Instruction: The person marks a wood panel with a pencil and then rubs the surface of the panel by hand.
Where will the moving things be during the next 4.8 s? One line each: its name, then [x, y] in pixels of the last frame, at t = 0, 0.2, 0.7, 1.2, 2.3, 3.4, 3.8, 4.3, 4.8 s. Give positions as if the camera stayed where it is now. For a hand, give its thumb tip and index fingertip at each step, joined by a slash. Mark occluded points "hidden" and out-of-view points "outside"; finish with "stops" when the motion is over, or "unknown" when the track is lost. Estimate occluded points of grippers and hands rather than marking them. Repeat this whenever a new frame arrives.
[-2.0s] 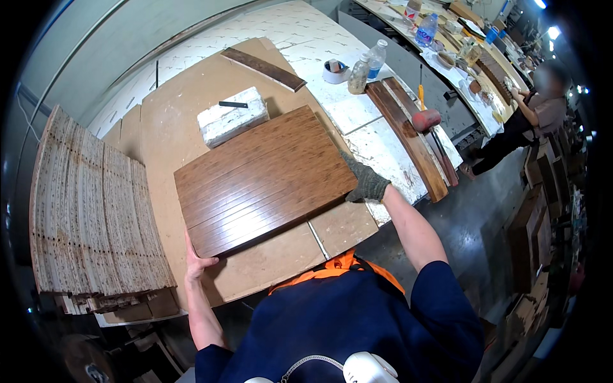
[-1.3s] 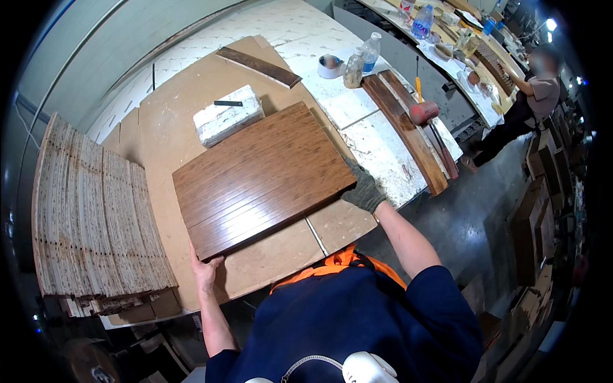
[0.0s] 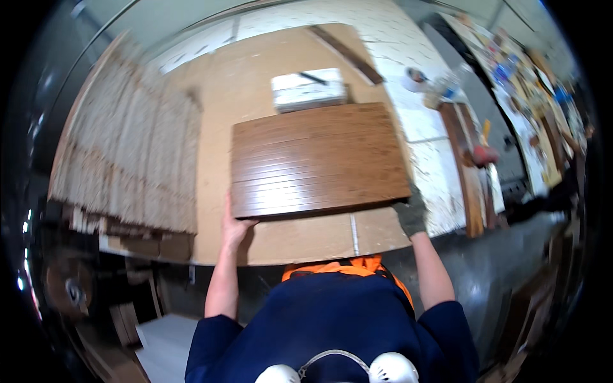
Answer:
left hand: [257, 221]/[227, 191] [258, 222]/[225, 193] [260, 221]/[231, 192] [257, 223]/[225, 190] [261, 223]/[232, 189] [250, 222]/[228, 189] [247, 222]/[231, 197] [244, 223]/[228, 199] [303, 231]/[299, 213]
right hand: [394, 202]/[403, 180] [394, 203]/[405, 179] [397, 203]/[407, 178] [387, 200]/[402, 167] [386, 201]/[403, 167] [381, 199]/[398, 165] [390, 205]/[406, 176] [390, 204]/[406, 177] [400, 341]/[404, 344]

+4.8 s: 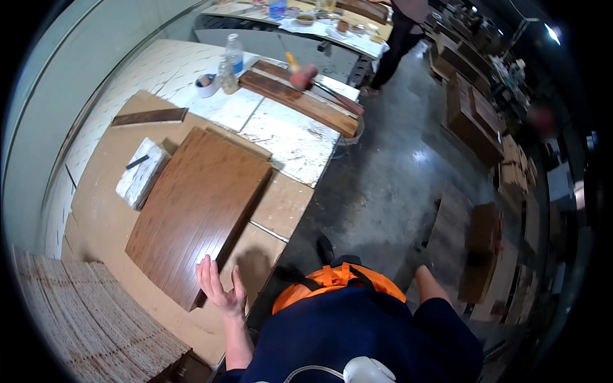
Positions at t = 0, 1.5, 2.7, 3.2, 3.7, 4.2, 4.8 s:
bundle of brown wooden planks: hidden [505, 276] [487, 279] [477, 275] [473, 274] [475, 282] [493, 276]
left hand: [233, 269]/[213, 261] [461, 267]/[467, 260] [456, 295]/[458, 283] [467, 280]/[457, 280] [466, 285]/[460, 287] [460, 293]/[456, 294] [462, 284]/[458, 282]
right hand: [408, 250]/[414, 248] [388, 349]/[384, 351] [462, 290]/[457, 292] [459, 291]/[453, 295] [455, 292]/[451, 296] [450, 304]/[444, 308] [458, 315]/[454, 316]

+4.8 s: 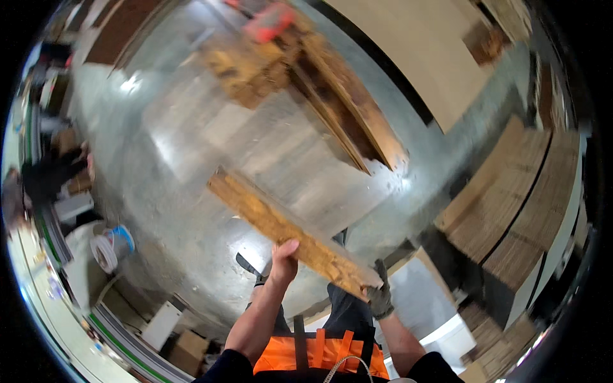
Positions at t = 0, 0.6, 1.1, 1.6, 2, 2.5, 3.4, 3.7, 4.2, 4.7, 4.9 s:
bundle of brown wooden planks: [295, 237] outside outside outside outside outside outside [158, 381] outside outside outside
left hand: [293, 245]/[294, 227] [131, 362]/[127, 349] outside outside outside outside outside outside outside outside outside
right hand: [362, 291]/[378, 261] [175, 377]/[144, 346] [158, 371]/[130, 356] outside outside [155, 380]/outside [136, 362]/[126, 361] [135, 359]/[124, 352] [134, 370]/[123, 356] [138, 361]/[126, 354] [138, 363]/[126, 355]

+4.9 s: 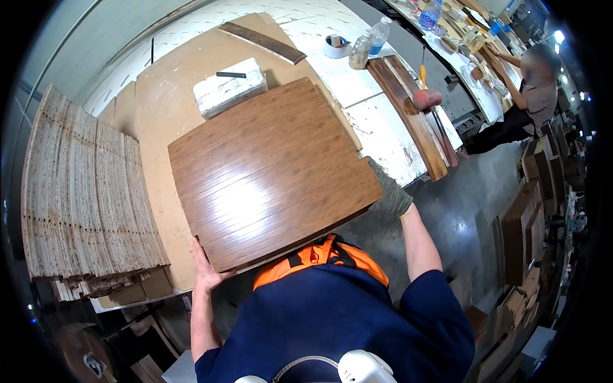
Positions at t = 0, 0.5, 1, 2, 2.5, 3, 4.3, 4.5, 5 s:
left hand: [234, 272]/[192, 237] [234, 271]/[201, 232] [230, 273]/[199, 232] [203, 244]/[192, 226] [233, 280]/[195, 248] [233, 269]/[198, 248] [228, 271]/[203, 251] stops
right hand: [363, 208]/[366, 162] [362, 212]/[365, 165] [363, 211]/[365, 161] [353, 198]/[361, 156] [362, 217]/[367, 170] [355, 208]/[364, 172] [358, 212]/[371, 181] [360, 210]/[374, 179] [362, 213]/[375, 185]

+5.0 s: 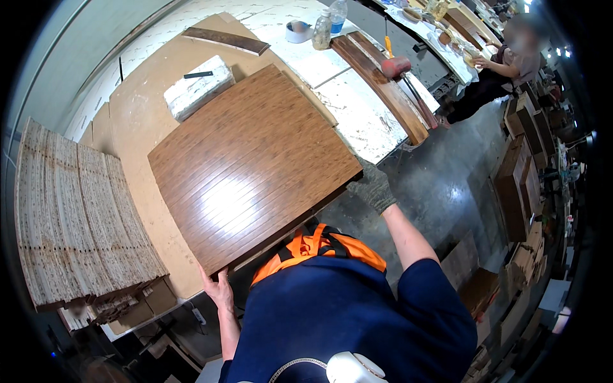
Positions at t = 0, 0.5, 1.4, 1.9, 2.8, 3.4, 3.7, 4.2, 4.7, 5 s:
right hand: [348, 187]/[355, 157] [356, 179]/[356, 156] [357, 178]/[361, 151] [352, 180]/[354, 156] [345, 188]/[355, 156] [344, 190]/[346, 156] [339, 195]/[339, 164] [340, 194]/[341, 164] [339, 194]/[339, 161] [340, 194]/[339, 158]

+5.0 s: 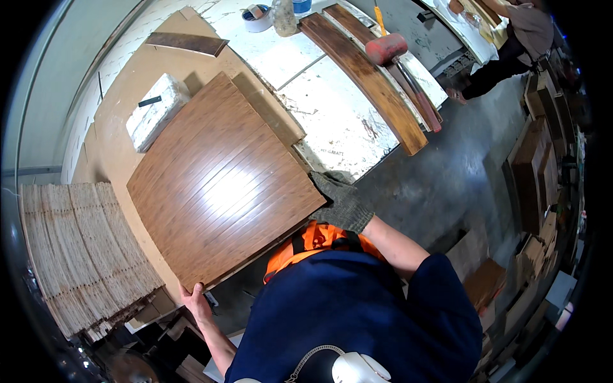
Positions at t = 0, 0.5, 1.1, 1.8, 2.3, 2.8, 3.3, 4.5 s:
left hand: [198, 283]/[184, 271] [205, 288]/[185, 271] [206, 285]/[186, 271] [209, 284]/[188, 273] [209, 283]/[190, 273] [210, 282]/[191, 273] [212, 277]/[195, 270] [213, 278]/[195, 273]
right hand: [313, 215]/[312, 174] [314, 213]/[312, 171] [314, 212]/[315, 166] [321, 209]/[319, 170] [320, 209]/[319, 172] [322, 205]/[322, 172] [321, 202]/[325, 169] [328, 193]/[331, 167]

